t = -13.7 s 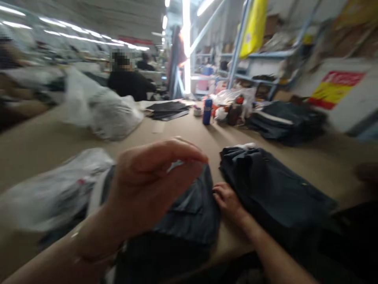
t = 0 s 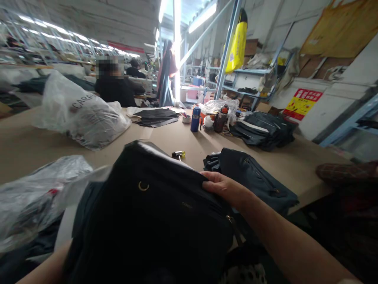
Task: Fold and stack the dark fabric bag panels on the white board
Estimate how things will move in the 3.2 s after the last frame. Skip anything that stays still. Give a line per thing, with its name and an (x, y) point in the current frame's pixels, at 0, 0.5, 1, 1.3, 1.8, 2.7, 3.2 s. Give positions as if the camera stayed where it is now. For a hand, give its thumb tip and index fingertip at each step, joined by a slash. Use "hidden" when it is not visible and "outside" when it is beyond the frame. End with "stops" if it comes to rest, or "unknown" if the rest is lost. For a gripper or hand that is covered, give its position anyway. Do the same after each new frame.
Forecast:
dark fabric bag panel: (151, 221) (230, 187) (224, 187) stops
dark fabric bag panel: hidden (149, 213) (149, 213) (149, 213) (153, 209) (168, 209) (172, 211)
right hand: (195, 190)/(195, 196) (255, 153)/(250, 159) unknown

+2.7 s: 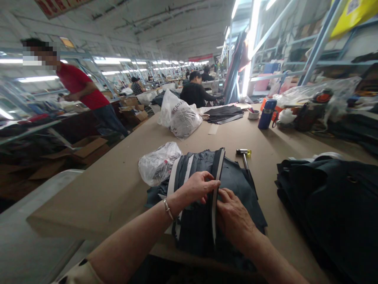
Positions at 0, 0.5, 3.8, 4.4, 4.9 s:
dark fabric bag panel: (236, 199) (239, 203) (295, 205) stops
dark fabric bag panel: (200, 213) (200, 213) (200, 213) (200, 213) (215, 207)
left hand: (220, 183)/(216, 183) (216, 190)/(219, 184) (177, 188)/(181, 185) (185, 186)/(187, 185) (184, 183)/(185, 183)
right hand: (214, 208)/(207, 205) (230, 204)/(226, 206) unknown

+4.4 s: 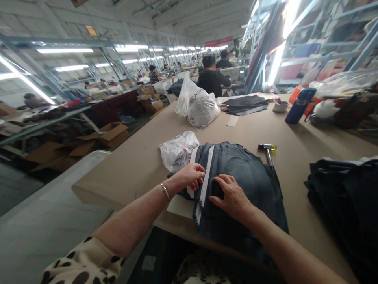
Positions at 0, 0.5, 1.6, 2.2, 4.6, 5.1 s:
dark fabric bag panel: (243, 189) (248, 200) (247, 192) (260, 194) hidden hidden
left hand: (204, 174)/(206, 174) (203, 172)/(204, 171) (244, 189)/(249, 183) (271, 272)/(280, 259) (225, 156)/(224, 153) (196, 163)/(193, 165)
right hand: (212, 200)/(212, 182) (215, 195)/(211, 199) (241, 174)/(234, 173) unknown

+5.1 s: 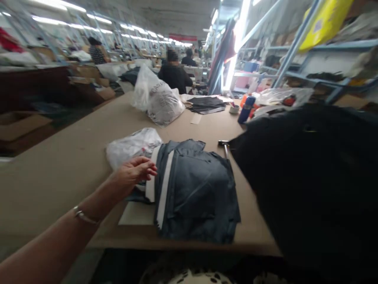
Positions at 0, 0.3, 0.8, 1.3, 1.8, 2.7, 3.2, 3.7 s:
dark fabric bag panel: (200, 193) (200, 193) (205, 188) (208, 190) (209, 186) (221, 192) (233, 197) (248, 204)
left hand: (156, 165)/(153, 167) (161, 183)/(164, 183) (163, 186)/(163, 189) (176, 178)/(175, 184) (186, 177)/(181, 175) (216, 280)/(241, 252) unknown

